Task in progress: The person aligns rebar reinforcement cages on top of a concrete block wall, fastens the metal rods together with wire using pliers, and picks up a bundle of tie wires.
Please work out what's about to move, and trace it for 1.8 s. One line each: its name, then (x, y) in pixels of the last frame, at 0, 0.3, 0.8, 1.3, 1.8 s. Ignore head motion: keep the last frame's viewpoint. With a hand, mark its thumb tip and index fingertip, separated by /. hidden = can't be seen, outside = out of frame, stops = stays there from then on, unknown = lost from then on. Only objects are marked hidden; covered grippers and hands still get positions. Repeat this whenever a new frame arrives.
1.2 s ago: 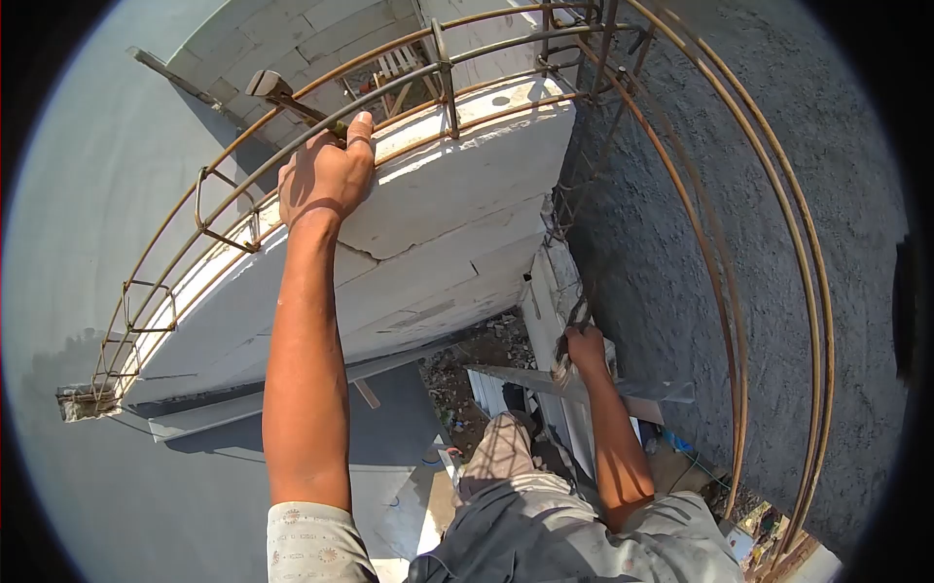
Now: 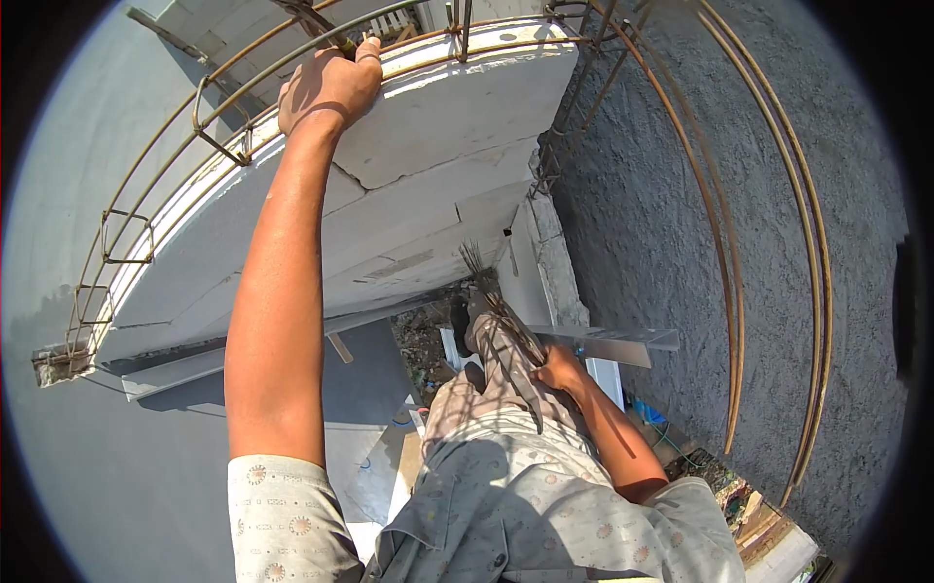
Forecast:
bundle of tie wires: (511, 324) (519, 350) (606, 339) (576, 358) (530, 291)
left hand: (371, 42)/(347, 72) (374, 40)/(349, 67) (371, 43)/(345, 67) (373, 41)/(343, 69) (416, 130)/(385, 93)
right hand: (531, 377)/(542, 359) (552, 411)/(551, 404) (602, 357)/(584, 312) (582, 378)/(552, 348) (523, 290)/(516, 300)

